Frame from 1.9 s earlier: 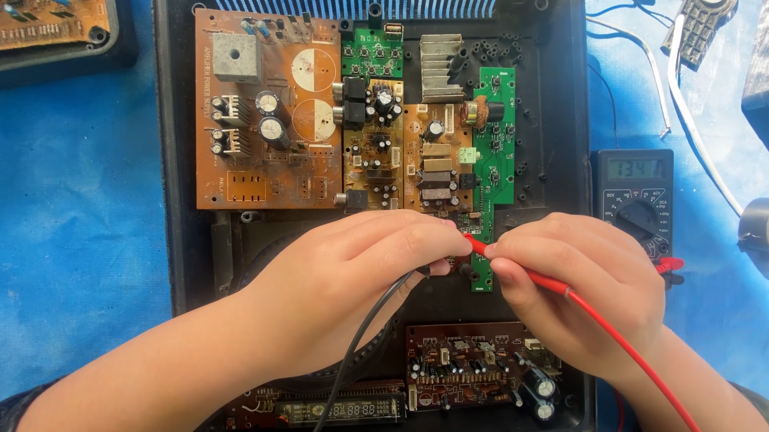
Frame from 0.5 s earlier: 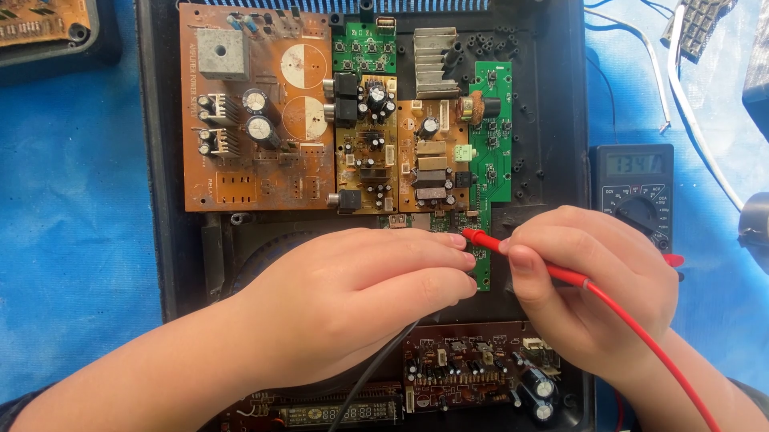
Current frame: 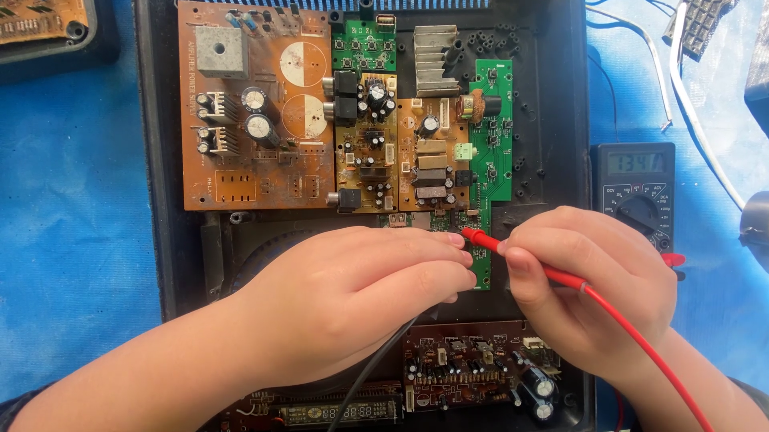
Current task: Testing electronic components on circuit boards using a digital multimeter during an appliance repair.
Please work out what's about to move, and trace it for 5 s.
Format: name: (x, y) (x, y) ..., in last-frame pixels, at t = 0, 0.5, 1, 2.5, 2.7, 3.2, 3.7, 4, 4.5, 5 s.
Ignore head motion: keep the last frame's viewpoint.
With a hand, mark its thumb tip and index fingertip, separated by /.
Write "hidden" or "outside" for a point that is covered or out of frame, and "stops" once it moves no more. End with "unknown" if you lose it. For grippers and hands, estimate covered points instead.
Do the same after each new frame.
red multimeter probe: (517, 254) (507, 277) (516, 289) (476, 280) (475, 281) (474, 280) (471, 279) (470, 284) stops
black multimeter probe: (429, 311) (420, 289) (420, 299) (420, 270) (419, 271) (419, 270) (411, 268) (415, 272) (414, 273) (413, 278)
left hand: (431, 303)/(458, 285) (418, 271)/(461, 241) (425, 280)/(463, 250) (410, 248)/(446, 237) (414, 248)/(434, 257) (414, 248)/(431, 258) (406, 243)/(430, 249) (409, 243)/(430, 252) stops
right hand: (517, 254)/(511, 258) (501, 283)/(494, 274) (491, 285)/(486, 272) (466, 293)/(470, 276) (464, 292)/(465, 275) (462, 292)/(461, 273) (465, 298)/(458, 273) (454, 296)/(446, 270) stops

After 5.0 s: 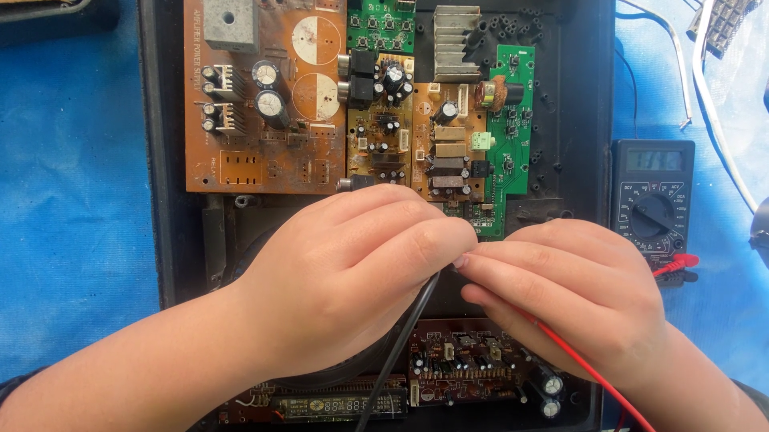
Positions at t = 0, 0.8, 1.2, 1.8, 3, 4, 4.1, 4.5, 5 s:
red multimeter probe: (493, 286) (531, 241) (520, 236) (515, 236) (543, 225) (556, 223) (558, 220) (556, 204) (553, 206)
black multimeter probe: (439, 272) (435, 263) (438, 260) (437, 262) (411, 214) (403, 211) (404, 207) (400, 205) (408, 223)
left hand: (440, 239)/(459, 243) (444, 244)/(466, 244) (444, 247)/(462, 248) (446, 247)/(465, 246) (407, 211)/(446, 204) (422, 206)/(443, 193) (421, 205)/(441, 189) (410, 203)/(441, 187) (409, 212)/(443, 196)
right hand: (468, 291)/(465, 265) (550, 255)/(526, 243) (531, 247)/(514, 239) (525, 249)/(509, 241) (561, 223)/(538, 229) (577, 217)/(551, 225) (576, 217)/(551, 223) (569, 209)/(545, 213) (565, 214)/(544, 219)

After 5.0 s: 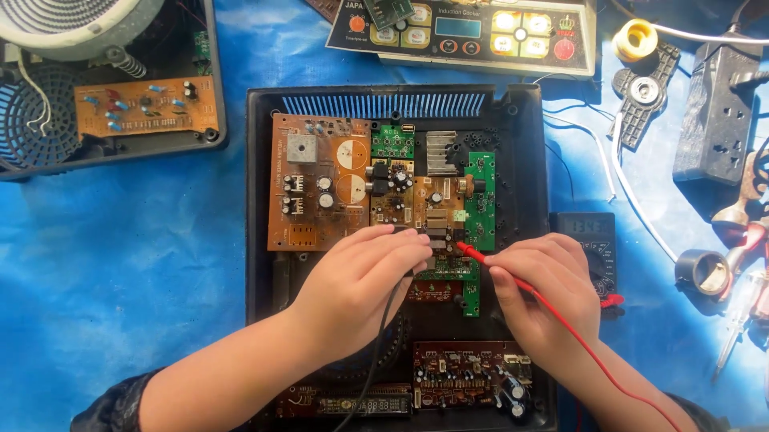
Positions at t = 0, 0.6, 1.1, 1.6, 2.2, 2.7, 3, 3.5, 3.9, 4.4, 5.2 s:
red multimeter probe: (493, 264) (493, 274) (493, 271) (491, 259) (483, 251) (484, 252) (484, 252) (483, 253) (492, 249) stops
black multimeter probe: (406, 274) (408, 272) (404, 277) (397, 269) (403, 261) (398, 261) (396, 250) (405, 248) (402, 243) (405, 220) (419, 206)
left hand: (407, 267)/(427, 258) (409, 273)/(423, 266) (404, 275)/(420, 267) (402, 264)/(417, 244) (428, 307)/(428, 233) (418, 284)/(421, 232) (393, 255)/(416, 208) (402, 251)/(423, 229) (419, 273)/(423, 227) (428, 276)/(433, 209) (393, 242)/(424, 213)
right hand: (496, 270)/(490, 271) (497, 277)/(487, 276) (492, 271)/(482, 270) (504, 268)/(491, 267) (486, 264)/(481, 260) (486, 264)/(481, 260) (486, 265)/(481, 260) (488, 266)/(481, 261) (506, 262)/(495, 259) (501, 252)/(494, 251) (503, 252)/(495, 250)

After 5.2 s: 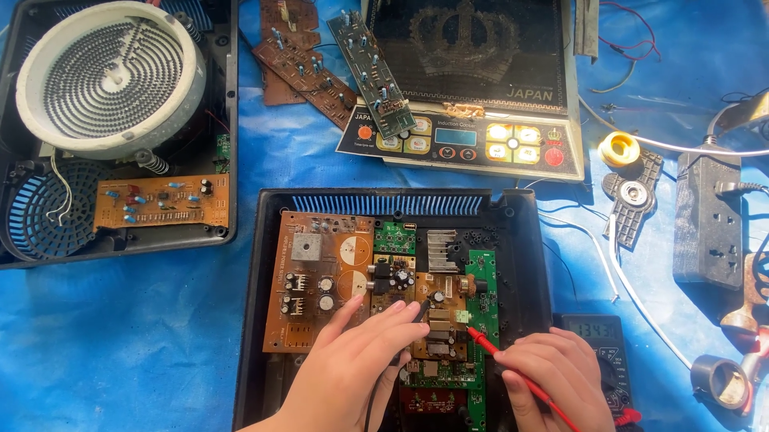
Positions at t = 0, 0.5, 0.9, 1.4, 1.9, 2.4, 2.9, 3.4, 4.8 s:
red multimeter probe: (499, 356) (488, 337) (480, 338) (475, 338) (494, 345) (501, 344) (528, 370) (556, 382) (534, 362)
black multimeter probe: (419, 316) (421, 303) (420, 301) (418, 301) (408, 340) (413, 335) (381, 419) (466, 411) (458, 394)
left hand: (393, 353)/(425, 325) (444, 426)/(428, 315) (442, 415)/(425, 316) (441, 415)/(424, 315) (398, 374)/(401, 367) (426, 373)/(411, 370) (410, 390)/(417, 382) (512, 420)/(529, 406) (488, 377)/(505, 355)
right hand: (508, 368)/(499, 362) (495, 368)/(485, 347) (491, 372)/(478, 344) (488, 368)/(474, 343) (510, 374)/(496, 354) (522, 371)/(505, 355) (568, 390)/(535, 369) (592, 374)/(541, 370) (552, 367)/(512, 365)

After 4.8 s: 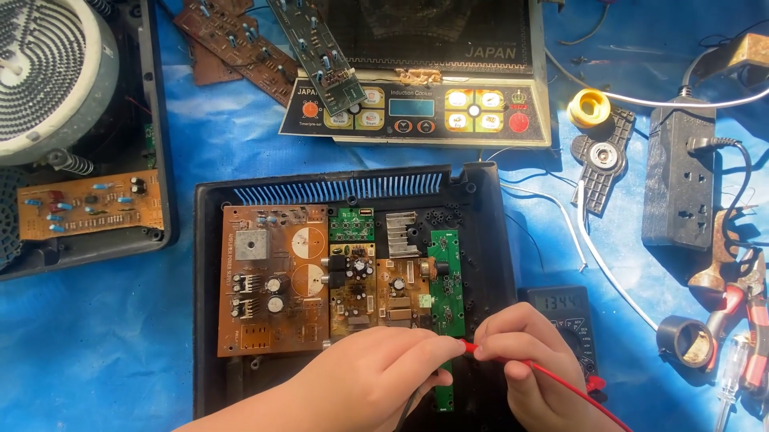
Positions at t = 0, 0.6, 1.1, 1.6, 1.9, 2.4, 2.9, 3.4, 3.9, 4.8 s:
red multimeter probe: (493, 354) hidden hidden (524, 350) (509, 354) (494, 355) (488, 356) (487, 356) (489, 359) (489, 349)
black multimeter probe: (415, 394) (423, 378) (426, 396) (419, 397) (414, 398) (412, 408) (417, 410) (417, 412) (416, 413) (417, 394)
left hand: (445, 374)/(462, 350) (431, 372)/(459, 345) (443, 409)/(462, 353) (458, 408)/(465, 351) (437, 377)/(459, 347) (443, 390)/(461, 353) (443, 405)/(467, 354) (441, 403)/(470, 354) (437, 396)/(462, 357) (434, 374)/(457, 350)

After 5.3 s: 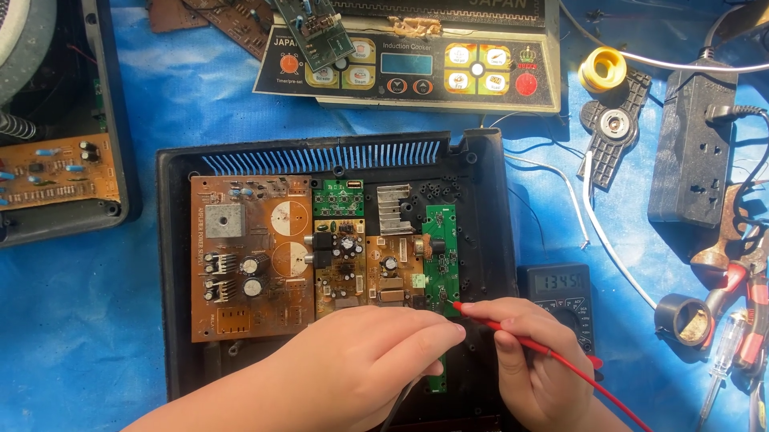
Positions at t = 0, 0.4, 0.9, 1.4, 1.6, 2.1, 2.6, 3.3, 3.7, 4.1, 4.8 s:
red multimeter probe: (495, 326) (495, 324) (502, 315) (504, 313) (508, 316) (508, 314) (497, 308) (498, 306) (492, 301) (493, 300) (498, 305)
black multimeter probe: (410, 384) (411, 377) (409, 374) (409, 376) (405, 374) (403, 378) (409, 367) (405, 374) (411, 366) stops
left hand: (427, 363)/(457, 337) (431, 338)/(451, 348) (438, 322)/(451, 354) (425, 351)/(451, 321) (424, 353)/(448, 320) (428, 351)/(447, 321) (422, 354)/(451, 309) (422, 355)/(451, 313) (423, 349)/(450, 306) stops
right hand: (502, 334)/(503, 321) (501, 332)/(502, 320) (512, 320)/(509, 306) (513, 317)/(511, 301) (519, 318)/(516, 304) (523, 322)/(527, 308) (511, 320)/(502, 303) (515, 322)/(505, 307) (511, 322)/(496, 301) (507, 321)/(495, 299) (521, 323)/(504, 307)

